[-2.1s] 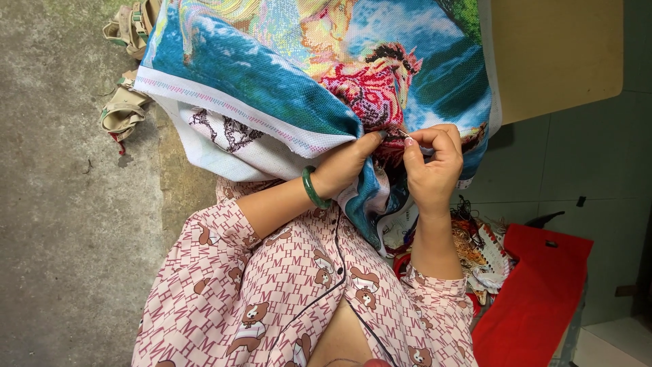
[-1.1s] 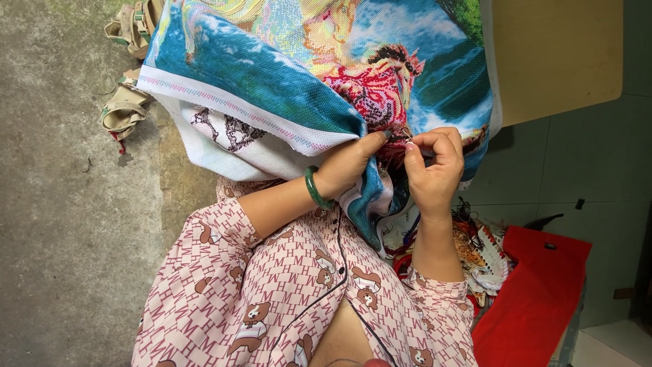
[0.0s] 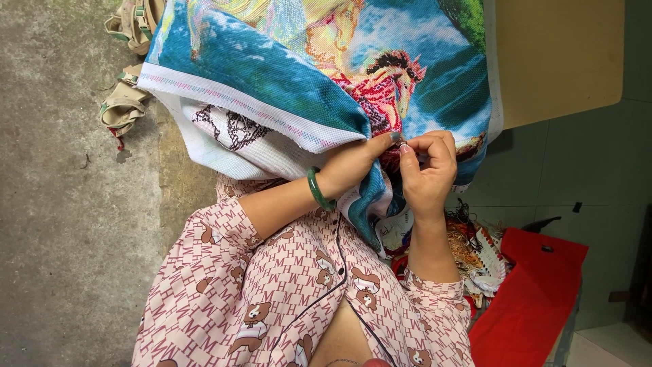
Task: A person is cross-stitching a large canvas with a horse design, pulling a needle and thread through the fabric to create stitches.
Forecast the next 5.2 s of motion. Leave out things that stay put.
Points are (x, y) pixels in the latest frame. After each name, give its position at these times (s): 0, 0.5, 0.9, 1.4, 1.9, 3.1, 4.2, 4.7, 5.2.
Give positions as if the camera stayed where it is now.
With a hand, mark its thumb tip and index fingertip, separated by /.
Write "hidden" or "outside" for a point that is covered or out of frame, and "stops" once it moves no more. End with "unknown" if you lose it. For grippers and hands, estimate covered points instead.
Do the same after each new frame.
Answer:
left hand: (389, 138)/(398, 149) (400, 145)/(386, 132) (401, 143)/(388, 130) (401, 141)/(383, 126) (408, 131)/(385, 124) (308, 199)/(298, 186) (371, 136)/(378, 128) (371, 136)/(374, 132) (368, 130)/(371, 130)
right hand: (403, 144)/(406, 146) (406, 147)/(405, 147) (403, 151)/(411, 133) (396, 149)/(416, 133) (412, 144)/(427, 136) (378, 137)/(389, 127) (372, 132)/(375, 137) stops

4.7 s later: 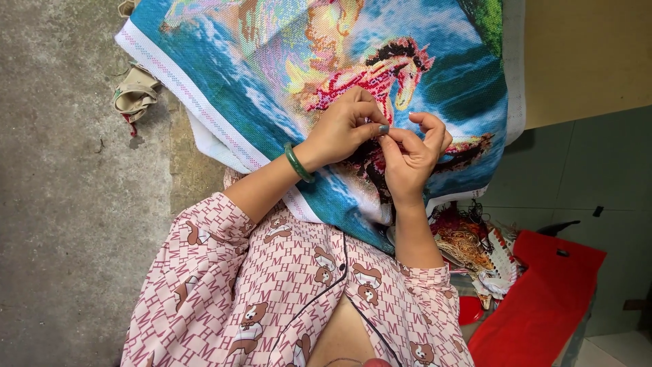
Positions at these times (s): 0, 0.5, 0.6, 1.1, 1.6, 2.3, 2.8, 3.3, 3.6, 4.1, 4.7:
right hand: (379, 127)/(382, 134) (379, 129)/(383, 129) (377, 130)/(383, 128) (381, 131)/(383, 131) (384, 137)/(387, 129) (381, 130)/(386, 131) (384, 135)/(388, 131) (390, 134)/(391, 130) (391, 133)/(392, 129) (390, 133)/(392, 129) (397, 134)/(401, 117)

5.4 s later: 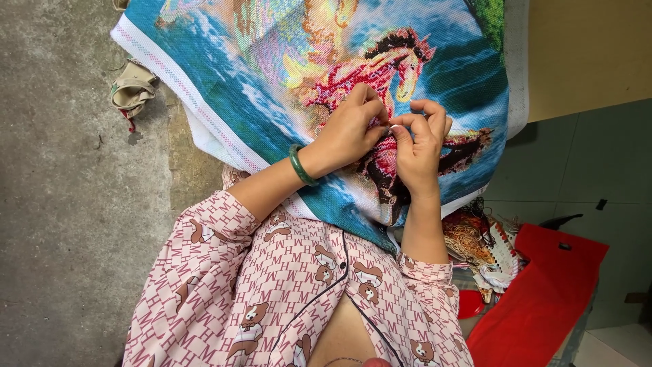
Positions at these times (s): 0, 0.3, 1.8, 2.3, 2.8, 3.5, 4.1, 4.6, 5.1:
horse cross-stitch canvas: (331, 84) (334, 81) (333, 88) (333, 84) (331, 80) (323, 72) (321, 76) (334, 77) (362, 83)
left hand: (382, 132)/(384, 122) (305, 180)/(331, 155) (327, 165)/(328, 170) (334, 171)/(327, 173) (359, 161)/(358, 158) (350, 159)/(348, 155) (349, 162)/(362, 150) (357, 167)/(360, 162) (375, 177)/(380, 148)
right hand: (394, 120)/(391, 123) (396, 185)/(426, 154) (386, 227)/(405, 201) (386, 229)/(405, 202) (389, 219)/(403, 195) (381, 217)/(410, 193) (390, 215)/(410, 192) (410, 234)/(439, 228) (590, 245)/(591, 258)

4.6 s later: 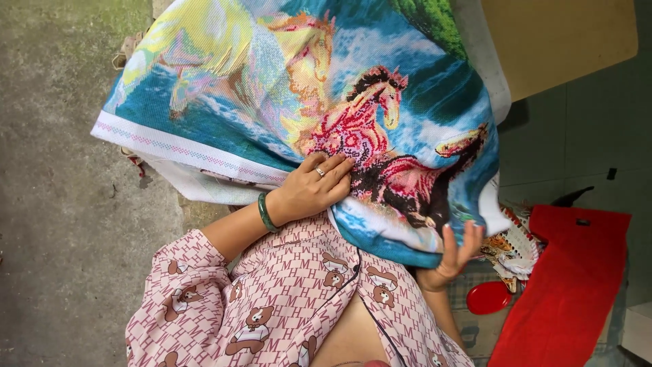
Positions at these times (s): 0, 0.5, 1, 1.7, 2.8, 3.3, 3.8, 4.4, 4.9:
horse cross-stitch canvas: (316, 102) (337, 104) (340, 85) (359, 85) (374, 93) stops
needle with thread: hidden hidden hidden hidden (370, 122) (379, 108) (383, 110) (377, 114) (377, 110)
left hand: (349, 179)/(352, 174) (365, 185)/(363, 158) (347, 110)/(351, 104) (359, 121)/(356, 107) (361, 129)/(359, 115) (361, 127)/(358, 112) (363, 128)/(359, 110) (362, 123)/(357, 106) (364, 121)/(356, 105)
right hand: (417, 235)/(444, 224) (585, 216)/(589, 229) (442, 87)/(455, 71) (406, 114)/(403, 108) (376, 117)/(382, 117) (389, 108)/(404, 102) (380, 118)/(384, 109) (378, 119)/(376, 117) (380, 119)/(376, 111)

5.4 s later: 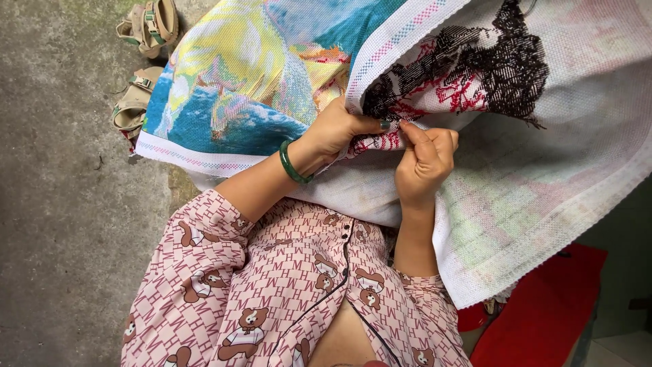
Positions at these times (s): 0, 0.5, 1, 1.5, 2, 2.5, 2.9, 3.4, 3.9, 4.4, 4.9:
right hand: (407, 127)/(400, 126) (407, 132)/(394, 132) (411, 131)/(393, 132) (408, 129)/(390, 135) (411, 139)/(396, 133) (409, 142)/(392, 135) (409, 143)/(392, 134) (405, 140)/(391, 134) stops

